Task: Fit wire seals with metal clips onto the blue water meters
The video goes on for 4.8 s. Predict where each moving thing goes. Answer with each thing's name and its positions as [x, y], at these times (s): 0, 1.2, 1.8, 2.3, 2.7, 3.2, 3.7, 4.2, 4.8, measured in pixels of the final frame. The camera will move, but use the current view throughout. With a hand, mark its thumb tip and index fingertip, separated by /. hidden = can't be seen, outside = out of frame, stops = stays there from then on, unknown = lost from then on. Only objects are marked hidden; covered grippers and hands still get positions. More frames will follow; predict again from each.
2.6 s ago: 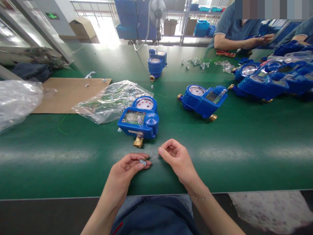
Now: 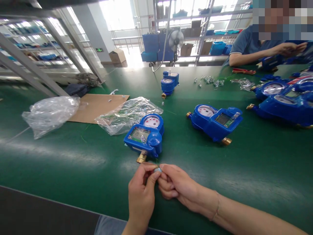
blue water meter: [145, 135] [145, 135] [145, 135] [145, 135] [150, 134] [100, 133] [59, 133] stops
blue water meter: [215, 123] [215, 123] [215, 123] [215, 123] [215, 123] [208, 122] [158, 135] [156, 133] [155, 133]
wire seal with clip: [158, 170] [156, 163] [154, 163] [154, 164] [153, 166] [101, 156] [64, 150] [67, 151] [67, 151]
left hand: [159, 169]/[156, 169] [155, 162]/[156, 167] [154, 162]/[154, 165] [151, 164]/[138, 152] [158, 145]/[129, 123] unknown
right hand: [161, 165]/[165, 178] [157, 166]/[163, 179] [157, 164]/[160, 179] [164, 160]/[162, 170] [216, 133]/[244, 114] [209, 133]/[237, 107] [156, 152]/[174, 118] [160, 152]/[172, 118] [133, 173]/[132, 184]

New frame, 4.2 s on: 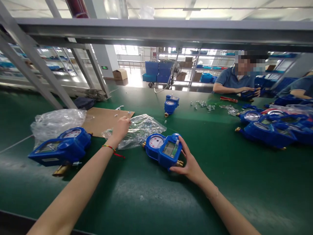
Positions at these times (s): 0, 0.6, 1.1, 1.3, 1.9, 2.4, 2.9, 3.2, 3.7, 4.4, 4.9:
wire seal with clip: hidden [126, 160] [124, 184] hidden hidden hidden hidden hidden [142, 185] [147, 194] [162, 193]
left hand: [133, 121]/[132, 124] [127, 167]/[127, 165] [158, 191]/[160, 191] [153, 178]/[154, 179] [153, 159]/[156, 158] [154, 158]/[156, 158] [153, 158]/[158, 158] [162, 172]/[165, 171] [154, 185]/[153, 187] [149, 193]/[145, 185] [166, 194]/[162, 185]
right hand: [171, 167]/[180, 137] [153, 185]/[149, 198] [170, 184]/[168, 198] [175, 179]/[170, 189] [181, 171]/[176, 176] [181, 172]/[175, 177] [177, 174]/[175, 177] [170, 177]/[176, 175] [183, 194]/[174, 188] [176, 188]/[175, 188] [176, 184]/[177, 184]

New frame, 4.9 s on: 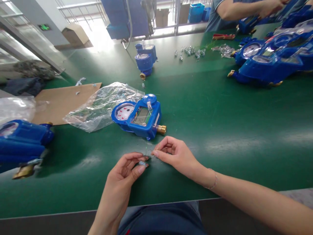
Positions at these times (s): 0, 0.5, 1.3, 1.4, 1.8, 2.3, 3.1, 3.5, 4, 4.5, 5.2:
wire seal with clip: [142, 163] [143, 164] [152, 164] [151, 163] [151, 165] [151, 163] [148, 163] [144, 159] [147, 158] [141, 156] [146, 155]
left hand: [145, 164]/[141, 156] [145, 165]/[141, 155] [153, 164]/[146, 157] [152, 164]/[144, 157] [151, 164]/[145, 157] [151, 163]/[145, 154] [152, 163]/[145, 157] [146, 157]/[144, 162] [148, 157]/[147, 158] [140, 155]/[140, 161] [142, 151]/[143, 156]
right hand: [153, 153]/[157, 151] [152, 153]/[157, 152] [161, 153]/[162, 152] [159, 155]/[162, 154] [157, 156]/[160, 154] [156, 156]/[157, 155] [153, 159]/[158, 156] [148, 160]/[151, 162] [149, 154]/[156, 160] [141, 159]/[148, 168] [146, 156]/[151, 160]

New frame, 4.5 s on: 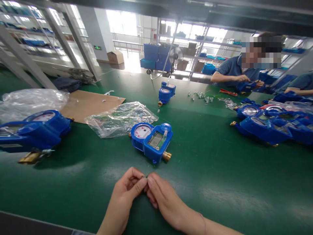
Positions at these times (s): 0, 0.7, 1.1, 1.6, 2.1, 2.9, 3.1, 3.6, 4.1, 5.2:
wire seal with clip: [147, 178] [150, 179] [149, 175] [150, 172] [151, 172] [152, 167] [150, 169] [150, 169] [147, 170] [132, 144]
left hand: [147, 177]/[144, 184] [149, 173]/[147, 179] [150, 173]/[149, 177] [152, 170]/[149, 173] [151, 168]/[147, 174] [153, 163]/[149, 167] [149, 162]/[148, 169] [151, 163]/[146, 170] [136, 161]/[137, 164] [134, 107]/[133, 105]
right hand: [147, 181]/[149, 194] [149, 180]/[150, 186] [153, 173]/[154, 190] [153, 170]/[154, 185] [151, 172]/[152, 183] [153, 166]/[152, 180] [149, 170]/[150, 185] [149, 171]/[151, 185] [165, 155]/[165, 166] [167, 138]/[167, 141]

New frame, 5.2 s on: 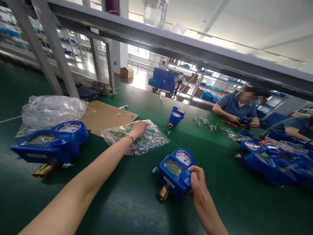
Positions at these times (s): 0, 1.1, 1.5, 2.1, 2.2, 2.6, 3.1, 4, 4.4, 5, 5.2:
wire seal with clip: hidden [141, 164] [134, 202] hidden hidden hidden hidden [156, 227] [155, 225] [159, 234] [159, 233]
left hand: [150, 127]/[148, 125] [146, 179]/[142, 175] [161, 223]/[170, 212] [163, 191]/[164, 187] [168, 190]/[168, 186] [170, 191]/[170, 186] [170, 192]/[171, 190] [163, 214]/[158, 221] [159, 228]/[154, 224] [162, 234]/[161, 229] [162, 234]/[161, 229]
right hand: [194, 171]/[189, 172] [176, 225]/outside [179, 232]/outside [194, 195]/[187, 195] [193, 196]/[187, 195] [192, 197]/[185, 197] [191, 197]/[184, 198] [192, 228]/[187, 226] [175, 231]/[173, 230] [174, 224]/[176, 226] [174, 225]/[176, 227]

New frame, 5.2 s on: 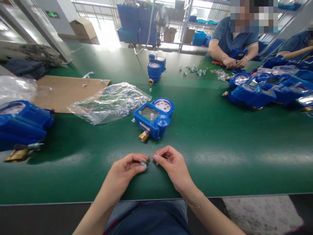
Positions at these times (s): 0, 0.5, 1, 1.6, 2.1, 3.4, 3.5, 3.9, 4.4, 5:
wire seal with clip: [144, 164] [144, 165] [151, 165] [157, 159] [157, 154] [158, 149] [157, 149] [157, 149] [156, 146] [156, 143]
left hand: [146, 165]/[146, 162] [147, 166]/[146, 163] [156, 164]/[154, 167] [159, 157]/[155, 163] [160, 153]/[157, 156] [158, 146]/[155, 151] [157, 145]/[155, 152] [156, 144]/[153, 152] [156, 142]/[152, 150] [158, 142]/[157, 144]
right hand: [154, 156]/[158, 157] [152, 157]/[157, 158] [151, 164]/[156, 162] [158, 158]/[162, 168] [160, 152]/[163, 163] [159, 149]/[161, 158] [157, 151]/[160, 158] [157, 151]/[159, 157] [156, 149]/[157, 156] [159, 141]/[163, 152]

